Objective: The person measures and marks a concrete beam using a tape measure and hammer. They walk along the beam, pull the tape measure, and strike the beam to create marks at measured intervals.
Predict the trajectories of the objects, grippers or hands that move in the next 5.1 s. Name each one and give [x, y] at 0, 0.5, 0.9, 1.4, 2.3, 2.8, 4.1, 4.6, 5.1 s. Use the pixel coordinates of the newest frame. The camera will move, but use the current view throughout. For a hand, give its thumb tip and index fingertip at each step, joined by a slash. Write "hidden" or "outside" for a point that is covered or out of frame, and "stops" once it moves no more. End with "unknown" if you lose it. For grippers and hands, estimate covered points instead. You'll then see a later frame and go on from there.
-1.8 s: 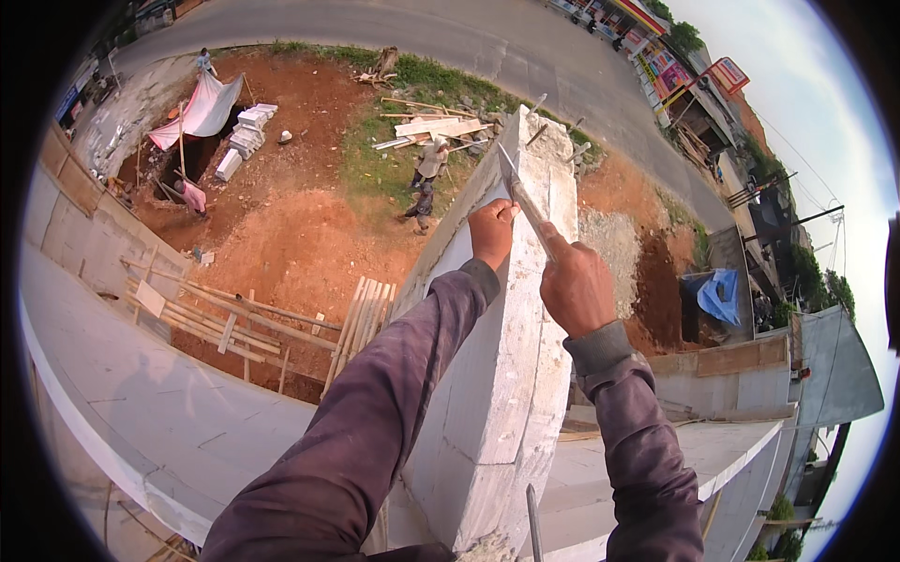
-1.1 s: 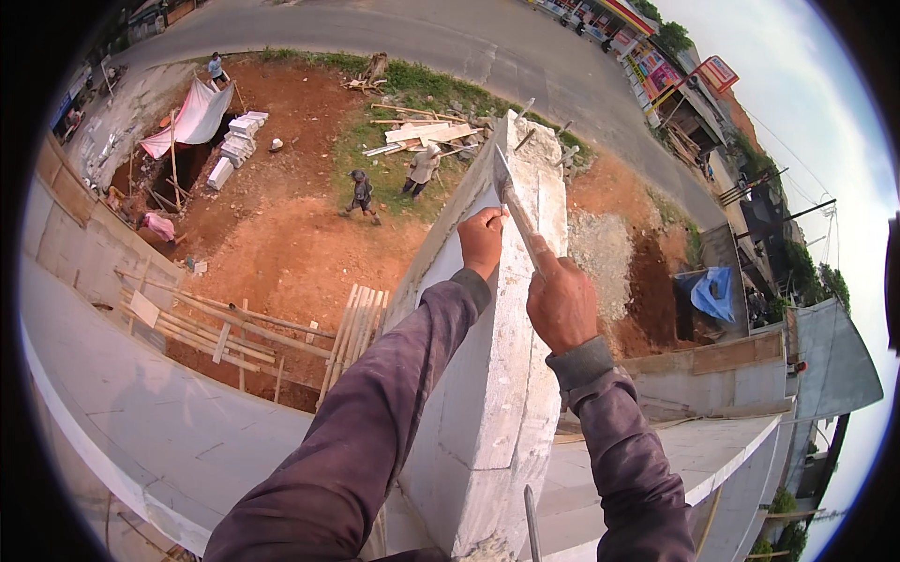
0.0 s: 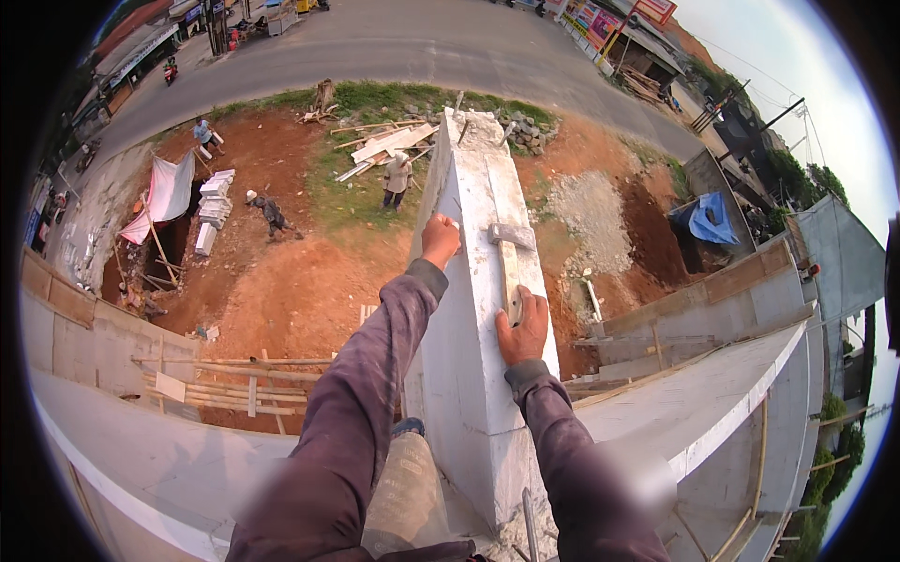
wooden-handled hatchet hammer: [510, 267] [510, 266] [508, 262] [584, 473] outside outside outside outside outside
left hand: [457, 223]/[458, 224] [458, 225]/[455, 230] [484, 377]/[476, 380] [496, 517]/[497, 508] outside outside outside outside outside
right hand: [504, 314]/[522, 287] [504, 314]/[523, 288] [499, 310]/[517, 288] [513, 522]/[524, 509] outside outside outside outside outside

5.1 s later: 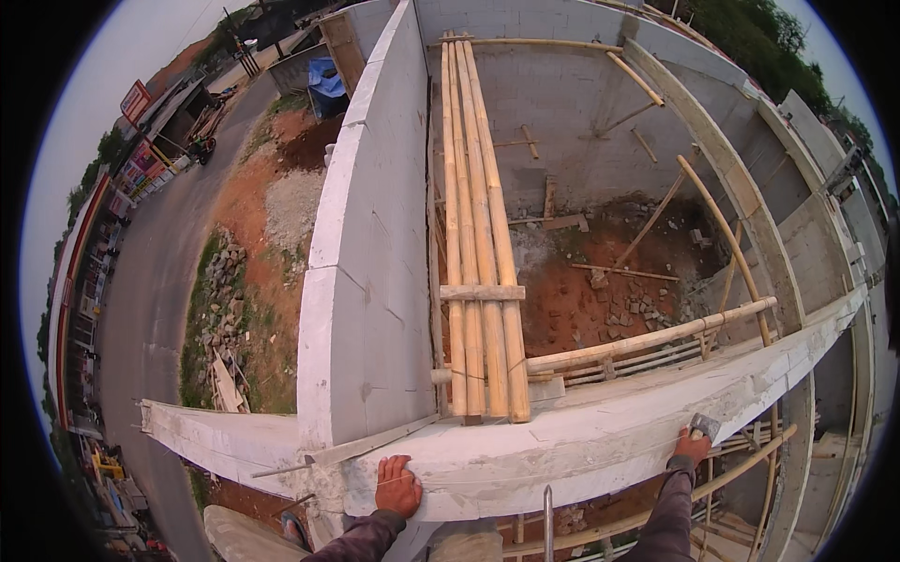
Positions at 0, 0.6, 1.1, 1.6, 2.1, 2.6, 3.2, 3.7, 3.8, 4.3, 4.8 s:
wooden-handled hatchet hammer: [700, 431] [698, 427] [696, 427] [695, 433] [693, 438] [680, 435] [675, 434] [669, 436] stops
left hand: [418, 483]/[411, 476] [421, 482]/[411, 470] [464, 512]/[453, 512] [503, 469]/[494, 455] [496, 470]/[489, 455] [485, 465]/[480, 452] [580, 422]/[583, 404] [643, 428]/[633, 416] stops
right hand: [685, 428]/[701, 435] [685, 426]/[698, 435] [682, 427]/[697, 434] [680, 433]/[694, 442] [677, 437]/[692, 445] [668, 435]/[683, 443] [663, 433]/[673, 444] [658, 434]/[669, 443] [657, 434]/[668, 443] [654, 433]/[665, 441] [657, 433]/[668, 435]

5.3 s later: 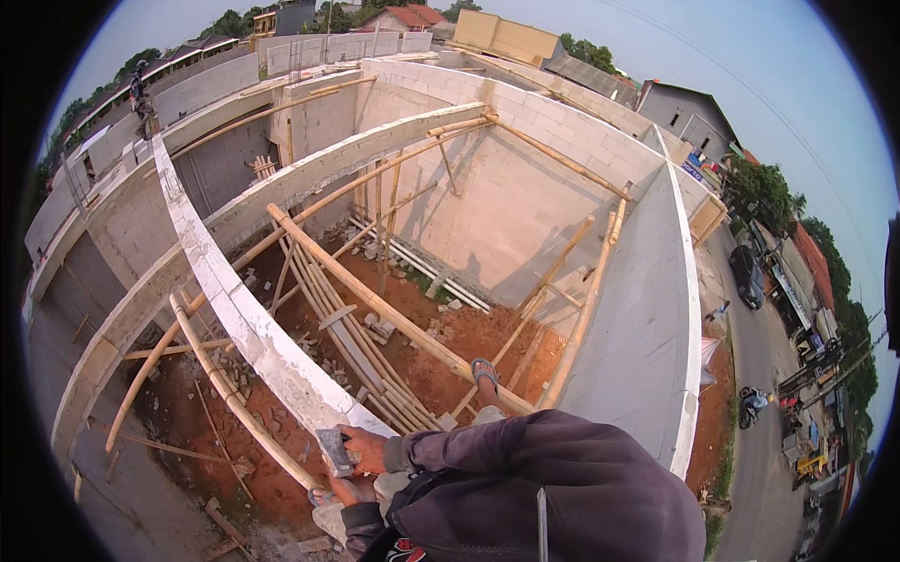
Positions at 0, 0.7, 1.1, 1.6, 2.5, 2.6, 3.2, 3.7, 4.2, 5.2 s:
wooden-handled hatchet hammer: [342, 452] [353, 445] [378, 397] [394, 336] [244, 286] [237, 295] [253, 319] [255, 323] [256, 323] [249, 320]
spool of white string: hidden [116, 357] hidden hidden [286, 360] [293, 365] [308, 370] [240, 350] [230, 336] [224, 333]
left hand: [324, 463]/[339, 447] [136, 395]/[132, 363] unknown
right hand: [352, 475]/[340, 448] [378, 457]/[364, 448] [382, 422]/[378, 405] [371, 339]/[374, 345] [245, 293]/[248, 285] [242, 301]/[242, 293] [260, 328]/[255, 314] [261, 332]/[256, 318] [260, 331]/[257, 319] [255, 325]/[252, 316]

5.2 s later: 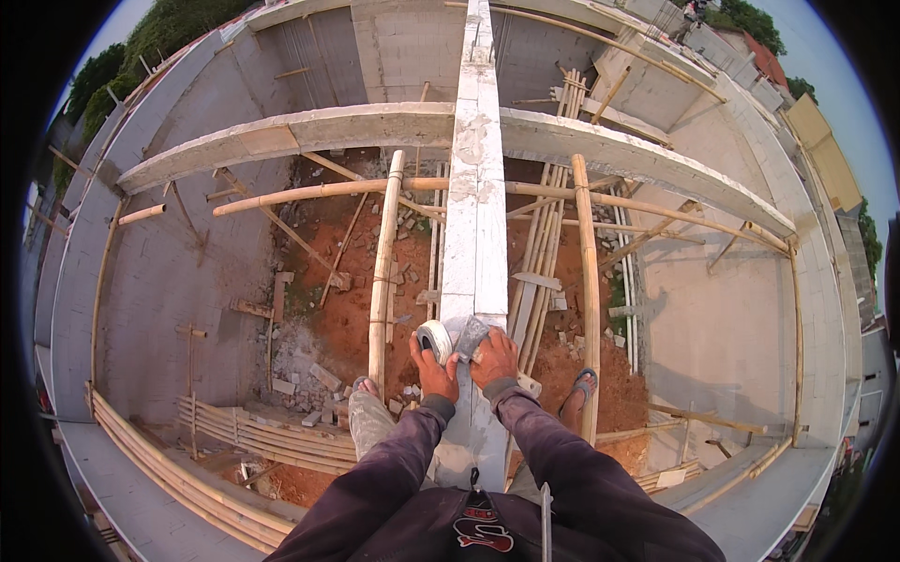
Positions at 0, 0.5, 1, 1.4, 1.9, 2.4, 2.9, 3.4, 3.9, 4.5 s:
wooden-handled hatchet hammer: [474, 344] [495, 329] [501, 244] [503, 225] [503, 209] [500, 213] [500, 212] [502, 210] [500, 210] [511, 99]
spool of white string: [432, 343] [423, 316] [472, 301] [474, 308] [455, 287] [438, 229] [443, 226] [444, 223] [442, 222] [423, 109]
left hand: [456, 353]/[433, 348] [448, 330]/[427, 320] [477, 326]/[468, 307] [480, 331]/[469, 310] [474, 303]/[457, 286] [457, 240]/[441, 230] [456, 238]/[446, 226] [456, 237]/[446, 225] [456, 236]/[443, 223] [426, 110]/[426, 114]
right hand: [476, 359]/[482, 344] [492, 337]/[497, 325] [499, 251]/[505, 235] [497, 231]/[505, 216] [490, 216]/[490, 203] [483, 217]/[487, 208] [481, 216]/[487, 208] [480, 215]/[488, 204] [482, 220]/[486, 205] [508, 103]/[514, 102]

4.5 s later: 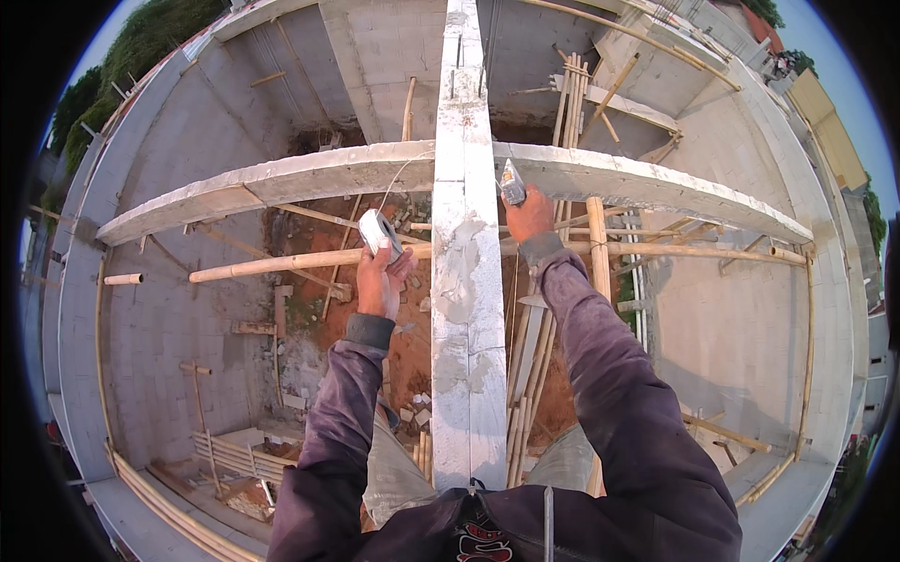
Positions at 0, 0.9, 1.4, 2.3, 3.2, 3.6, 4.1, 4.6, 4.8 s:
wooden-handled hatchet hammer: [515, 191] [485, 171] [482, 182] [484, 181] [480, 148] [505, 99] [491, 81] [489, 84] [476, 98]
spool of white string: [380, 235] [444, 247] [424, 199] [435, 203] [412, 139] [447, 68] [468, 68] [456, 84] [442, 98]
left hand: [384, 244]/[387, 235] [467, 252]/[447, 255] [445, 202]/[427, 207] [456, 209]/[437, 209] [426, 142]/[414, 145] [439, 64]/[447, 71] [455, 62]/[467, 77] [443, 78]/[451, 93] [427, 90]/[432, 101]
right hand: [510, 201]/[519, 196] [470, 189]/[474, 167] [465, 188]/[467, 180] [464, 185]/[466, 179] [481, 163]/[489, 155] [485, 100]/[497, 104] [484, 77]/[481, 82] [476, 94]/[478, 97] [462, 102]/[469, 106]

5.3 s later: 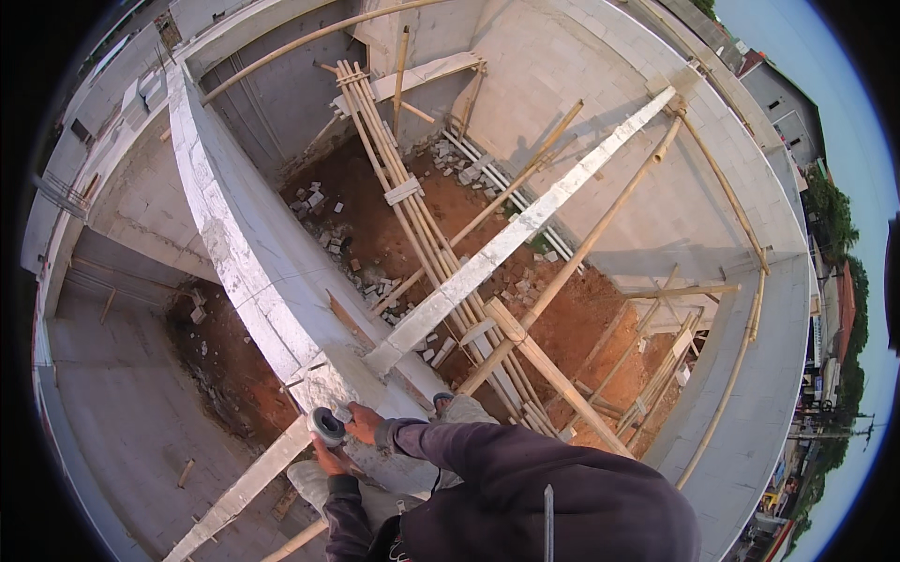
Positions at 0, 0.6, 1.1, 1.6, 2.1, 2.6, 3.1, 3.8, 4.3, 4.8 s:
wooden-handled hatchet hammer: [349, 416] [285, 311] [265, 313] stops
spool of white string: [328, 426] [295, 409] [285, 373] [295, 378] [309, 377] [308, 366] [192, 255] [73, 254] [115, 104] [131, 65]
left hand: [309, 433]/[321, 421] [299, 420]/[300, 423] [303, 384]/[288, 384] [307, 384]/[301, 388] [318, 382]/[313, 387] [319, 373]/[311, 371] [179, 245]/[199, 254] [59, 250]/[72, 245] [110, 97]/[113, 116] [110, 90]/[143, 82]
right hand: [343, 422]/[345, 408] [293, 323]/[295, 307] [314, 381]/[317, 374] [313, 376]/[318, 373] [344, 386]/[349, 376] [319, 351]/[324, 370] [278, 287]/[285, 297] [496, 29]/[499, 36] [198, 34]/[209, 26] [129, 67]/[149, 47]

